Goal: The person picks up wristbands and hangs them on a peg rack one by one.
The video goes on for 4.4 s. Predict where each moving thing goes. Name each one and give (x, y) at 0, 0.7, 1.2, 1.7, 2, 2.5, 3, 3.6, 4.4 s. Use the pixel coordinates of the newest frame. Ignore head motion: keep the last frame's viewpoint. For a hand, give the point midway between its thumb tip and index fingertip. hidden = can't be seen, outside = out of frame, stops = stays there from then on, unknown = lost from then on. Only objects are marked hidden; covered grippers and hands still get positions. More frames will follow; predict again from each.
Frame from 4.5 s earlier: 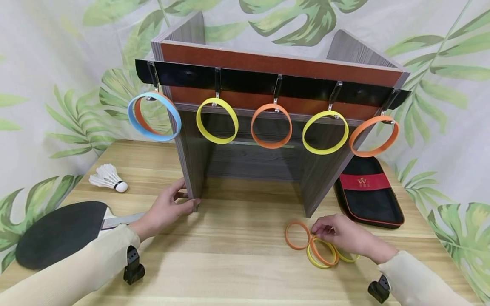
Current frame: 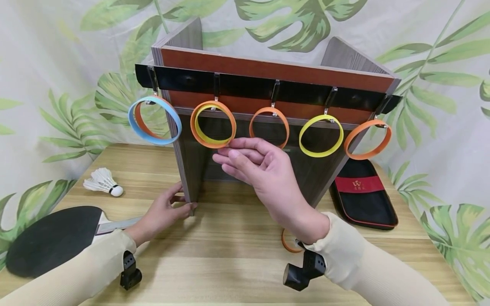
yellow wristband: (319, 256) (319, 256) (319, 256) (319, 256) (319, 256) (319, 256) (321, 259) (300, 249) (273, 165)
right hand: (220, 150) (252, 188) (297, 219) (305, 239) (306, 242) (308, 244) (311, 245) (299, 235) (281, 176)

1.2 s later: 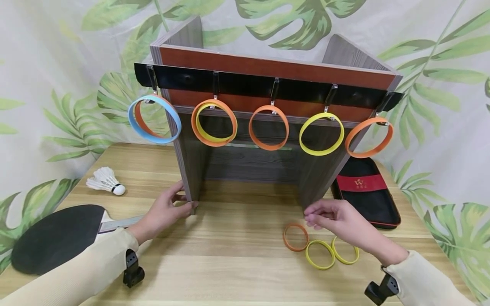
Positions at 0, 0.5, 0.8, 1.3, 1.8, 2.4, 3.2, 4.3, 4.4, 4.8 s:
yellow wristband: (320, 255) (320, 255) (320, 254) (320, 255) (322, 258) (301, 248) (273, 164) (269, 129) stops
right hand: (298, 218) (307, 238) (308, 241) (310, 243) (312, 244) (300, 234) (281, 175) (269, 152) (267, 154) (267, 164)

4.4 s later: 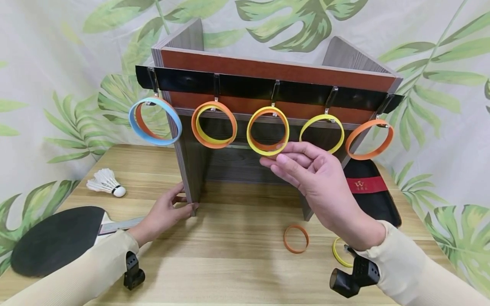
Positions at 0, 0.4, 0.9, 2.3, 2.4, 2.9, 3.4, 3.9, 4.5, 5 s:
yellow wristband: (345, 252) (345, 252) (345, 252) (347, 251) (346, 252) (347, 254) (332, 254) (313, 234) (327, 164) (331, 130)
right hand: (267, 155) (267, 165) (287, 206) (329, 241) (328, 241) (330, 241) (327, 242) (317, 225) (334, 172) (336, 146)

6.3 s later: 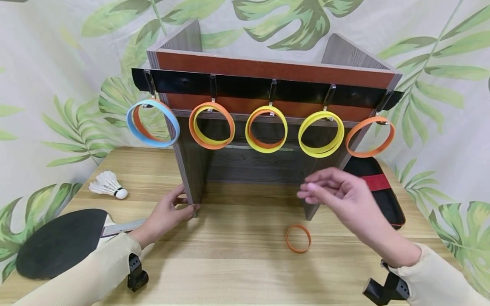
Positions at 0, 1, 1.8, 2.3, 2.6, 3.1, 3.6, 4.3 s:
orange wristband: (298, 239) (297, 239) (296, 249) (299, 244) (308, 221) (369, 154) (377, 133) (371, 136)
right hand: (297, 186) (281, 229) (289, 236) (299, 233) (313, 212) (375, 159) (383, 145) (362, 159)

